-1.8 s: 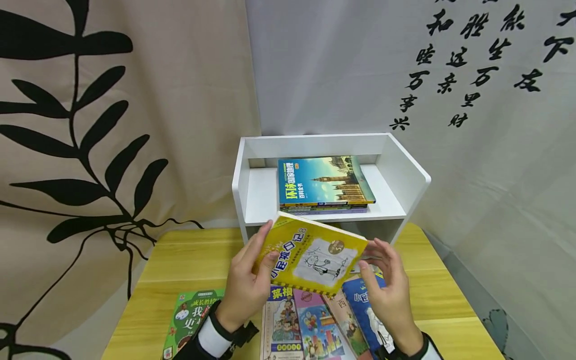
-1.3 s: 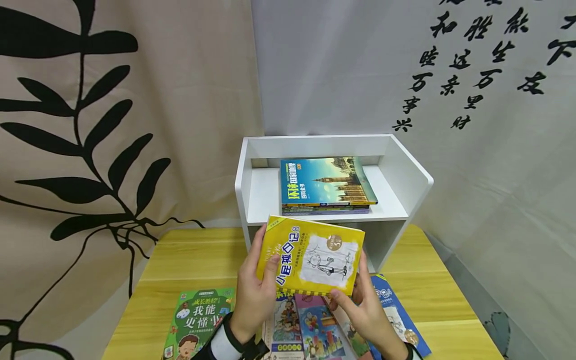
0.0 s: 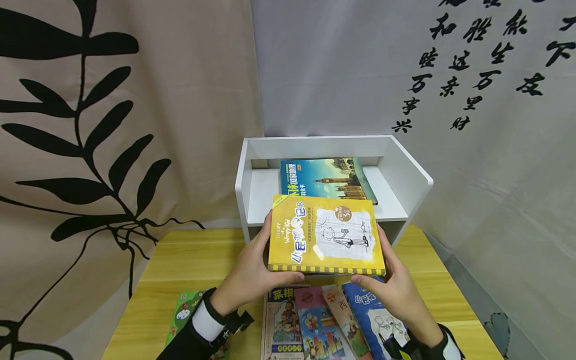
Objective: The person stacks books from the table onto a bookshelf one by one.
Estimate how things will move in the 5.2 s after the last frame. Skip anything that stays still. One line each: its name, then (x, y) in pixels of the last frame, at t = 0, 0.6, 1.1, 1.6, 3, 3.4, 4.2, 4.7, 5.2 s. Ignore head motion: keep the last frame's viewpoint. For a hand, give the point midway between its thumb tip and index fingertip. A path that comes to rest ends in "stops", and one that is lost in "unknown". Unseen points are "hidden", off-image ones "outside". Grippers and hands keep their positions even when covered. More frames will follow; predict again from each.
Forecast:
yellow Wimpy Kid book: (325, 234) (329, 206) (329, 203) (330, 197) (325, 180) stops
left hand: (289, 241) (301, 211) (299, 212) (301, 207) (302, 194) (301, 196) (285, 214) (233, 254) (194, 289)
right hand: (368, 250) (368, 217) (369, 217) (368, 211) unknown

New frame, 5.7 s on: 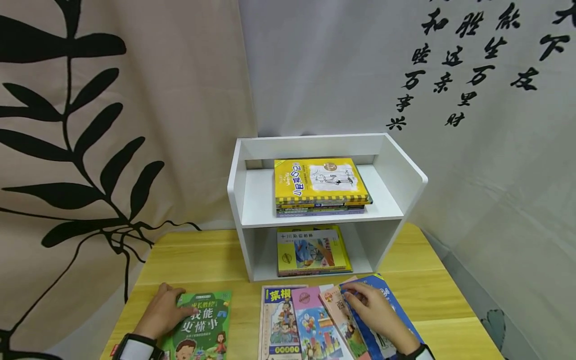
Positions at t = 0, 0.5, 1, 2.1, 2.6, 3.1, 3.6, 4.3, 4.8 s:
green children's book: (198, 329) (199, 325) (197, 320) (266, 282) (289, 276) (296, 278) (291, 262) (294, 265) (302, 273)
left hand: (194, 303) (197, 295) (205, 285) (246, 268) (260, 268) (267, 271) (250, 259) (258, 265) (272, 283)
right hand: (345, 292) (344, 291) (341, 291) (309, 289) (330, 280) (337, 280) (348, 260) (342, 282) (343, 284)

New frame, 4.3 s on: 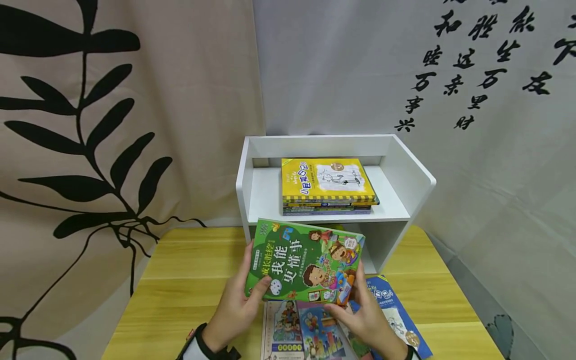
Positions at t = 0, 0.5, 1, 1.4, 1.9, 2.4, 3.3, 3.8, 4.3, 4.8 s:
green children's book: (305, 263) (310, 271) (312, 279) (317, 276) (318, 266) (319, 259) (317, 250) (317, 246) stops
left hand: (264, 262) (278, 281) (284, 285) (288, 281) (292, 277) (294, 271) (294, 262) stops
right hand: (347, 282) (348, 284) (347, 287) (349, 284) (349, 278) (348, 273) (346, 262) (345, 260) stops

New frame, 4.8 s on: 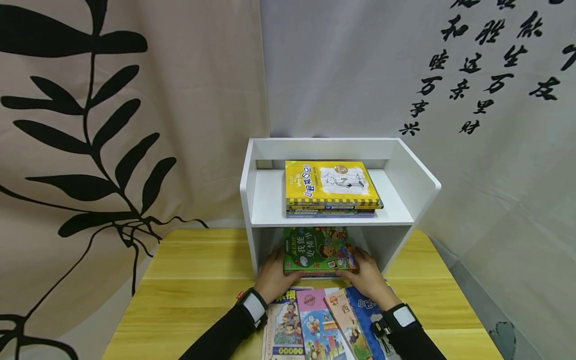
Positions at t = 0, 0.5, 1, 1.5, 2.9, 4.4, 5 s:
blue Wimpy Kid book: (375, 321) (375, 321) (375, 321) (385, 324) (345, 299) (317, 244) (335, 218)
left hand: (297, 260) (294, 261) (291, 266) (289, 286) (327, 272) (275, 226) (301, 220)
right hand: (348, 260) (355, 262) (375, 271) (388, 292) (356, 266) (353, 268) (378, 234)

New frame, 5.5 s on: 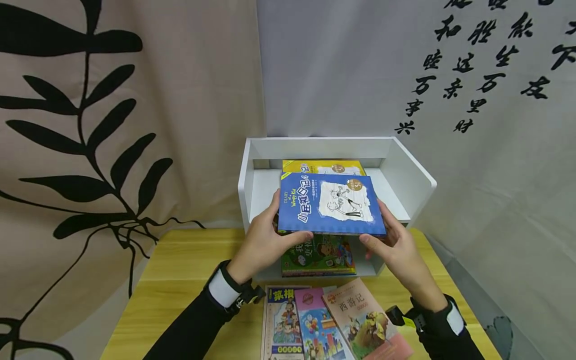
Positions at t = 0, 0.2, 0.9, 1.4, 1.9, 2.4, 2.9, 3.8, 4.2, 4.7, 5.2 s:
blue Wimpy Kid book: (330, 204) (331, 204) (330, 197) (329, 189) (328, 183) (328, 180) stops
left hand: (300, 209) (300, 209) (300, 202) (301, 194) (303, 188) (303, 185) (305, 186) (294, 207) (292, 254) (279, 288) (274, 289)
right hand: (372, 217) (374, 216) (370, 210) (365, 199) (363, 192) (363, 188) (362, 187) (384, 213) (353, 261) (330, 289) (310, 305)

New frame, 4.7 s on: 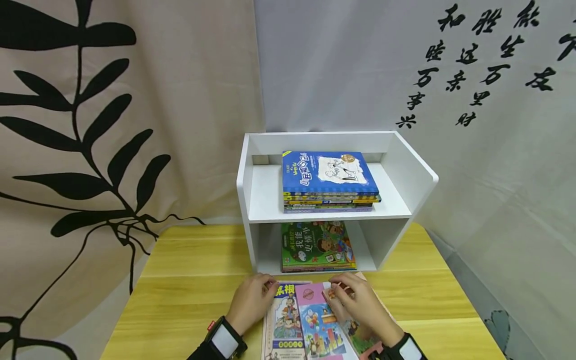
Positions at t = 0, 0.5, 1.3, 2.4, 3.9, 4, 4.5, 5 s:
beige illustrated book with blue and yellow title: (285, 321) (285, 321) (285, 321) (273, 307) (306, 278) (308, 281) (307, 273) (300, 272)
left hand: (279, 284) (274, 285) (274, 290) (273, 267) (284, 265) (286, 266) (277, 260) (269, 262)
right hand: (331, 285) (310, 301) (300, 303) (307, 292) (338, 274) (338, 274) (352, 268) (335, 286)

